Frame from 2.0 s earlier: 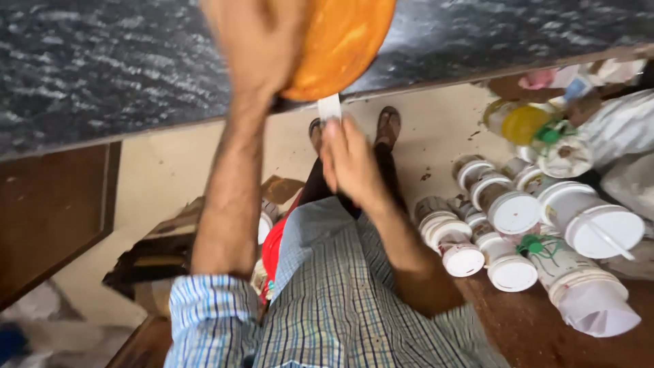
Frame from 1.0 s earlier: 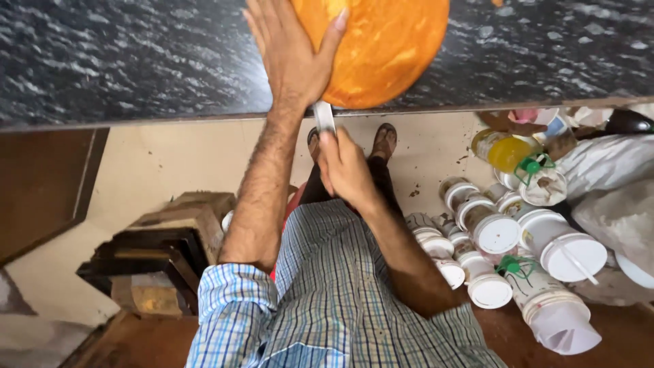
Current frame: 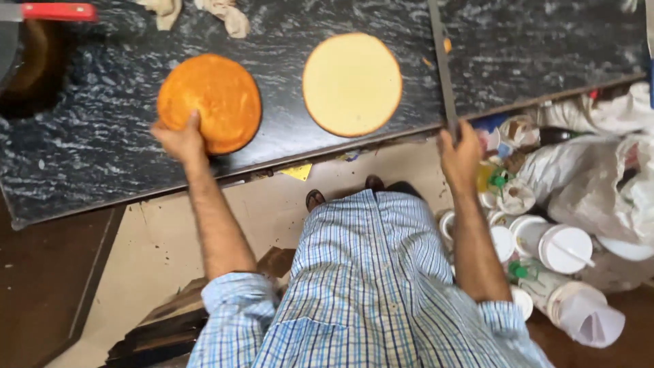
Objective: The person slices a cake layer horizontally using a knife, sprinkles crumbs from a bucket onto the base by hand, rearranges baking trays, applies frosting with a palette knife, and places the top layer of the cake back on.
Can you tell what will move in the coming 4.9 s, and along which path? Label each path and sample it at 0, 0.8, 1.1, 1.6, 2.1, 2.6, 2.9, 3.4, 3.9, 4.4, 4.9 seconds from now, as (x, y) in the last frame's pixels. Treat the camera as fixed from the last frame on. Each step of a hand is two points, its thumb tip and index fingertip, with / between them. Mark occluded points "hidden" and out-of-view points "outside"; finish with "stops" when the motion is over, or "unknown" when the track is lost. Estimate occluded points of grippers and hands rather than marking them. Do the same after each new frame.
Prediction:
pale bottom cake layer: (352, 84) (358, 78) (345, 84) (347, 79) (335, 60) stops
long knife with wooden handle: (445, 72) (428, 49) stops
palette knife with blue handle: hidden outside outside outside (454, 64) (343, 87) (382, 50) (365, 75) (385, 140) (357, 91) (329, 68)
left hand: (191, 107)/(158, 108) (345, 73)/(308, 64) (315, 84)/(311, 79) (332, 92)/(315, 82) (301, 82)/(279, 75) (296, 159)/(270, 143) (293, 154)/(267, 134) (282, 150)/(270, 143) (294, 157)/(272, 144) stops
right hand: (444, 132)/(457, 121) (624, 86)/(638, 65) outside outside (478, 110)/(470, 88) (373, 118)/(362, 98) (394, 90)/(391, 67) (390, 117)/(385, 96) (416, 169)/(406, 147) (398, 130)/(385, 110) (359, 105)/(350, 85)

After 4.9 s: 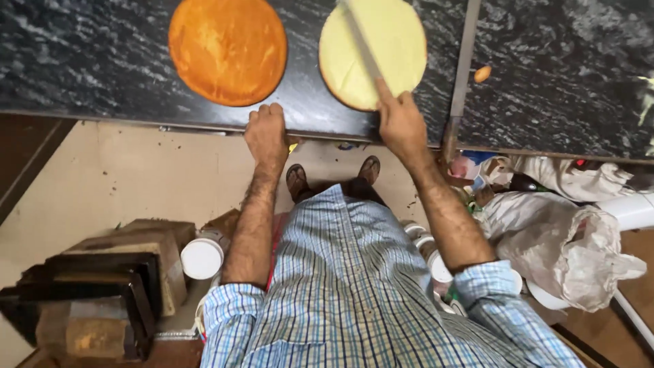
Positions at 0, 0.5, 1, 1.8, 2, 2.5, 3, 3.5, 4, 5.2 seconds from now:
palette knife with blue handle: (369, 61) (441, 84) (397, 88) hidden hidden hidden (554, 79) stops
white bucket of crumbs: (462, 257) (462, 257) (462, 257) (462, 257) (462, 257) (459, 262) (506, 227) (391, 180) (389, 173) (250, 110)
round white bucket lid: (464, 265) (464, 265) (464, 265) (464, 265) (464, 265) (464, 268) (535, 233) (464, 182) (523, 102) (404, 103)
left hand: (297, 142)/(278, 119) (295, 140)/(279, 118) (293, 141)/(278, 122) (303, 165)/(284, 139) (348, 204)/(332, 198) (431, 221)/(425, 213) (466, 204)/(461, 185) (360, 219)/(339, 173) (346, 219)/(324, 169) (247, 184)/(199, 145)
right hand: (384, 109)/(382, 86) (427, 140)/(435, 117) (402, 155)/(398, 129) (491, 175)/(506, 143) (457, 218)/(463, 211) (450, 264)/(442, 261) (527, 245)/(524, 233) (437, 218)/(448, 202) (492, 115)/(486, 110) (392, 15)/(390, 14)

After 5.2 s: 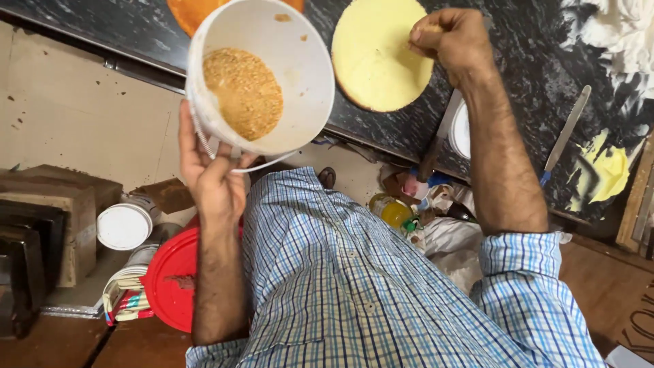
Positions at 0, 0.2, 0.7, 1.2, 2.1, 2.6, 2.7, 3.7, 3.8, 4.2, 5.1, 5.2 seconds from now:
white bucket of crumbs: (260, 80) (219, 98) (201, 111) (206, 113) (195, 121) (196, 123) (209, 123) (279, 96) (252, 89) (227, 102) (199, 138) (226, 168)
left hand: (232, 160)/(184, 102) (203, 179)/(151, 123) (190, 194)/(137, 141) (195, 195)/(146, 144) (191, 201)/(139, 153) (189, 204)/(139, 152) (196, 202)/(147, 148) (253, 169)/(211, 110) (230, 168)/(182, 111) (209, 186)/(157, 134) (198, 215)/(153, 170) (212, 222)/(176, 183)
right hand: (418, 30)/(416, 28) (431, 35)/(427, 35) (405, 5)/(402, 3) (429, 34)/(426, 34) (373, 63)/(370, 70) (433, 4)/(431, 10) (441, 9)/(433, 13) (402, 45)/(397, 40) (403, 24)/(399, 21) (434, 50)/(429, 50) (455, 54)/(457, 47) (445, 65)/(450, 44)

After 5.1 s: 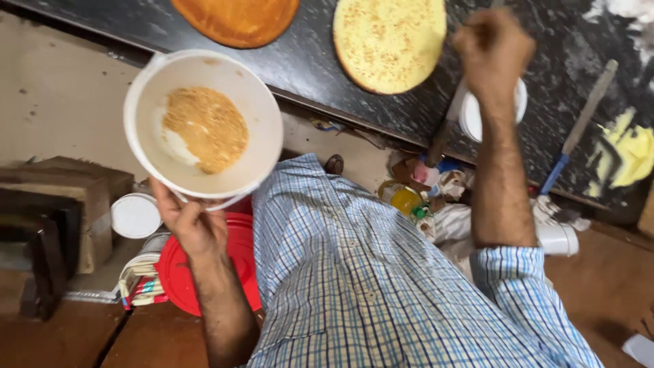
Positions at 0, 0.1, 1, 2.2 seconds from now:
white bucket of crumbs: (203, 125) (232, 155) (251, 151) (339, 180)
round white bucket lid: (493, 108) (493, 108) (493, 108) (364, 184)
left hand: (204, 202)/(160, 157) (219, 209)/(184, 170) (218, 187)/(206, 146) (303, 178)/(306, 156)
right hand: (469, 32)/(471, 25) (457, 45)/(463, 21) (338, 126)/(339, 127) (373, 196)/(386, 179)

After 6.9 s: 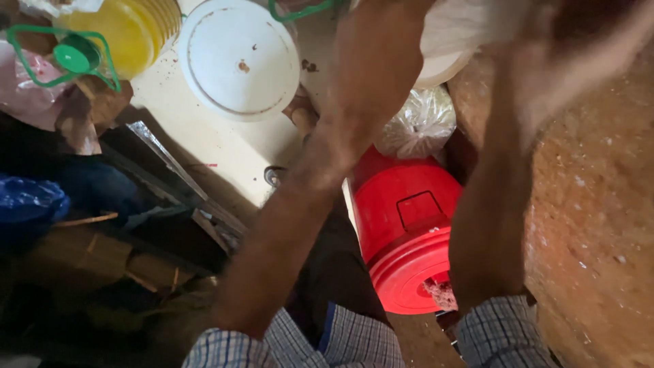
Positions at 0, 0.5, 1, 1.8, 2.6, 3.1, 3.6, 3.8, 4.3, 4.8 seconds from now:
left hand: outside (446, 10)/outside (300, 175)/(290, 147) (246, 315)/(238, 293) (266, 295)/(259, 268) outside outside outside outside outside

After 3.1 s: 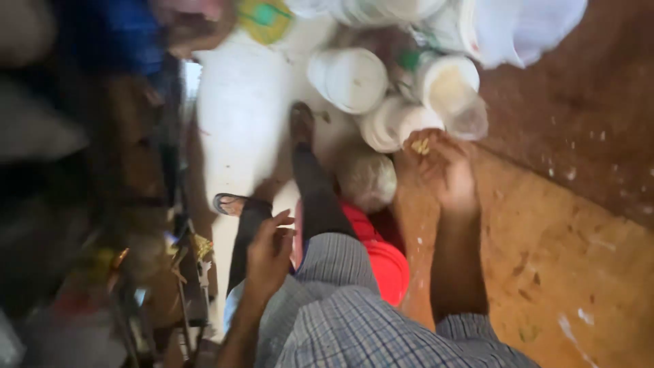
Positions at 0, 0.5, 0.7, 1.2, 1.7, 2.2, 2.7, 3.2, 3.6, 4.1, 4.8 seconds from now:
left hand: (292, 234)/(289, 217) outside outside outside outside outside outside outside outside outside outside
right hand: (435, 142)/(429, 141) outside outside outside outside outside outside outside outside outside outside

